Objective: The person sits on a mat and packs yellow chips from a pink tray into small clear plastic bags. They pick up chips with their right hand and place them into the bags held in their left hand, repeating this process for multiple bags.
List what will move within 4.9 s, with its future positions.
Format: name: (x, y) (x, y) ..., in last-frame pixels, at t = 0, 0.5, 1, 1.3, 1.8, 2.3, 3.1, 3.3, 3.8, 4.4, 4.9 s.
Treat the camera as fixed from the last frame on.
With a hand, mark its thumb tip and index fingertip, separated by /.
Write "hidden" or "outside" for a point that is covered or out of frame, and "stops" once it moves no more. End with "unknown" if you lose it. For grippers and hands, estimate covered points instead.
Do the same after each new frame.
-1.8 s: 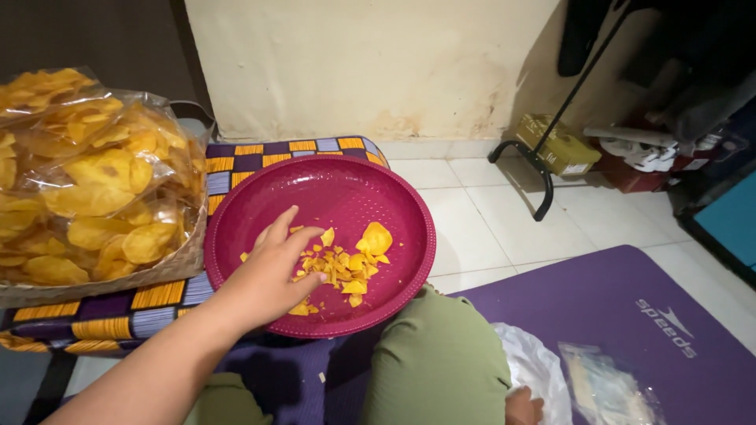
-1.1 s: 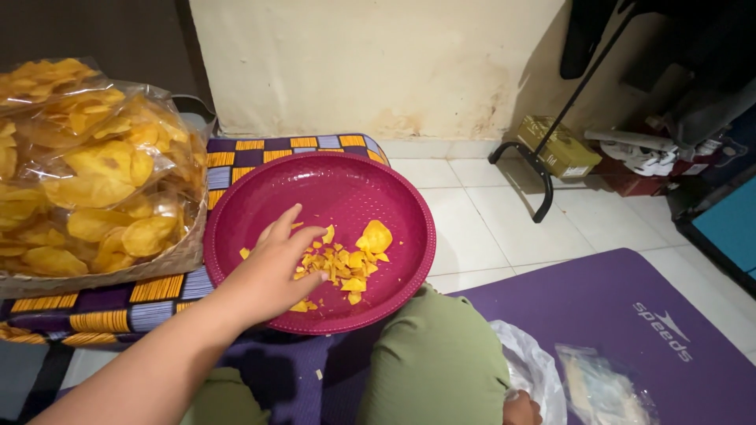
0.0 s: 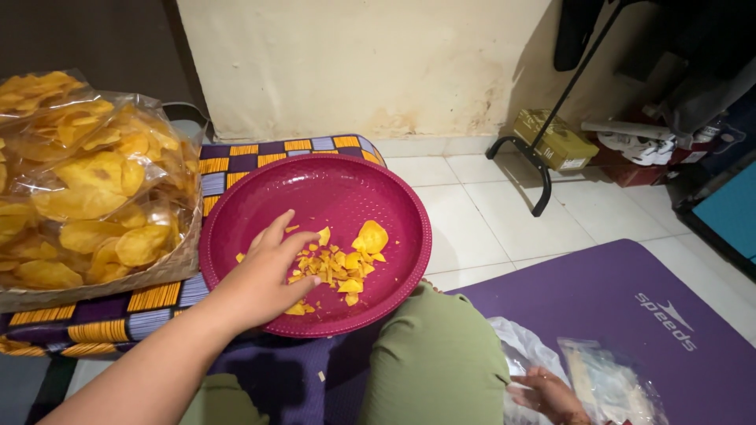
small clear plastic bag: (517, 364) (459, 232) (309, 201) (312, 198) (309, 231) (294, 202) (291, 219) (291, 219) (299, 218) (302, 228) (299, 192)
large round yellow chip: (371, 237) (371, 237) (371, 237) (371, 237) (371, 237) (371, 237) (344, 176) (320, 173) (298, 224) (284, 254) (278, 213)
left hand: (318, 280)/(318, 238) (320, 276)/(318, 226) (269, 224)/(249, 191) (275, 232)/(271, 209) (273, 230)/(277, 230) (284, 228)/(235, 185) (272, 244)/(275, 214) (276, 242)/(282, 215) (284, 239)/(291, 210) (285, 225)/(297, 209) (283, 215)/(279, 196)
right hand: (523, 377)/(530, 376) (508, 205)/(500, 208) (335, 177)/(332, 166) (349, 166)/(348, 161) (343, 212)/(333, 194) (332, 206)/(330, 199) (365, 176)/(361, 170) (345, 170)/(341, 162) (321, 212)/(315, 209) (304, 256)/(300, 237) (314, 203)/(309, 198)

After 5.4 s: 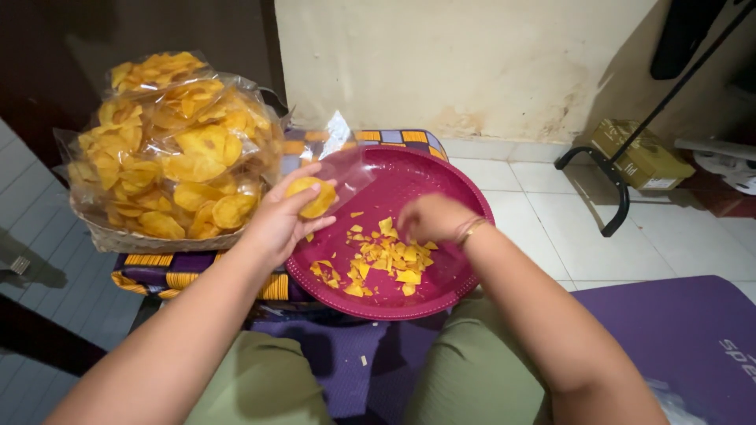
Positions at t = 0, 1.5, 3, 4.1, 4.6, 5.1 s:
small clear plastic bag: (331, 169) (358, 190) (342, 178) (363, 200) (363, 201) (366, 210)
large round yellow chip: (311, 197) (344, 210) (318, 201) (347, 227) (346, 227) (352, 235)
narrow yellow chip fragment: hidden (394, 181) (349, 207) (376, 237) hidden hidden
pointed yellow chip fragment: (386, 226) (386, 226) hidden (377, 204) (378, 218) (382, 233)
small yellow chip fragment: hidden hidden hidden hidden (389, 188) (366, 213)
left hand: (319, 186)/(318, 162) (352, 201)/(359, 180) (315, 192)/(327, 168) (346, 224)/(361, 194) (346, 223)/(361, 191) (352, 230)/(368, 199)
right hand: (411, 237)/(400, 232) (407, 172)/(407, 162) (392, 242)/(384, 237) (391, 208)/(382, 202) (398, 192)/(390, 184) (380, 215)/(375, 209)

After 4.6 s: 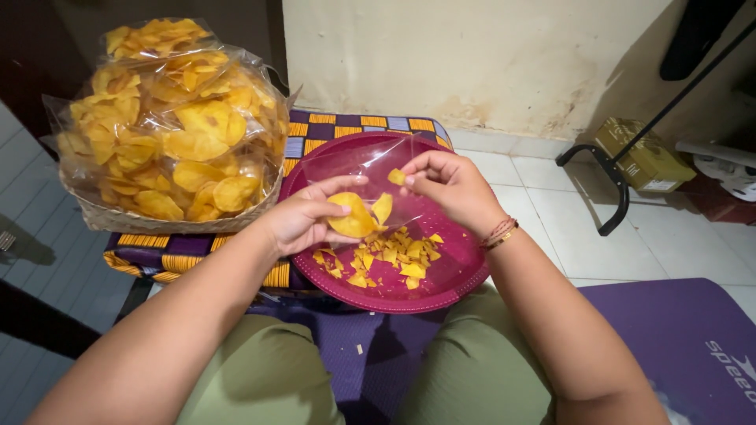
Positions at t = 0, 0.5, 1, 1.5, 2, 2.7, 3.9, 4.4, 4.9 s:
small clear plastic bag: (369, 189) (371, 199) (356, 165) (361, 170) (361, 172) (364, 171) (365, 167) (362, 168) (368, 179)
large round yellow chip: (351, 215) (356, 223) (336, 193) (339, 198) (341, 199) (342, 198) (341, 196) (340, 196) (344, 206)
pointed yellow chip fragment: (383, 208) (387, 223) (364, 178) (368, 186) (369, 188) (369, 188) (367, 184) (367, 184) (371, 196)
small yellow chip fragment: (397, 177) (371, 201) hidden hidden hidden hidden hidden hidden hidden
left hand: (350, 211)/(367, 179) (356, 219)/(373, 187) (335, 187)/(342, 151) (337, 193)/(345, 157) (338, 193)/(346, 158) (340, 192)/(348, 159) (337, 188)/(344, 155) (338, 189)/(346, 154) (346, 197)/(355, 168)
right hand: (406, 182)/(398, 173) (386, 204)/(381, 198) (411, 201)/(402, 191) (379, 254)/(370, 250) (373, 263)/(363, 253) (439, 144)/(441, 141) (400, 257)/(389, 241) (399, 232)/(401, 230) (423, 155)/(424, 144)

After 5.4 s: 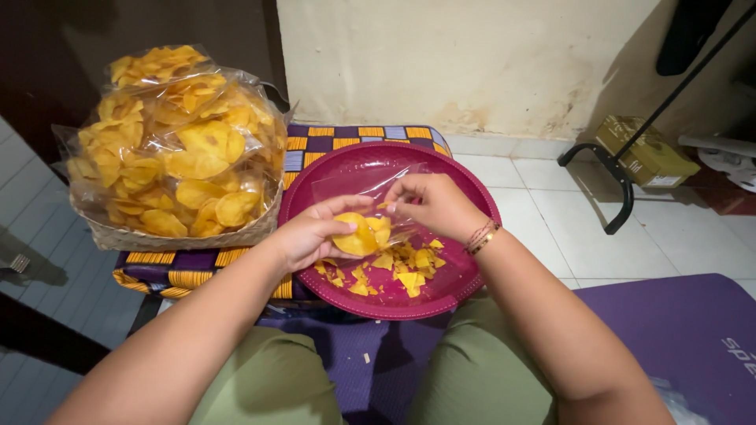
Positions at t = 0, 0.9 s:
small clear plastic bag: (369, 208) (362, 182)
large round yellow chip: (353, 234) (339, 212)
pointed yellow chip fragment: (382, 229) (366, 201)
left hand: (356, 226)/(370, 198) (339, 205)/(347, 172)
right hand: (387, 210)/(386, 202) (405, 264)/(402, 239)

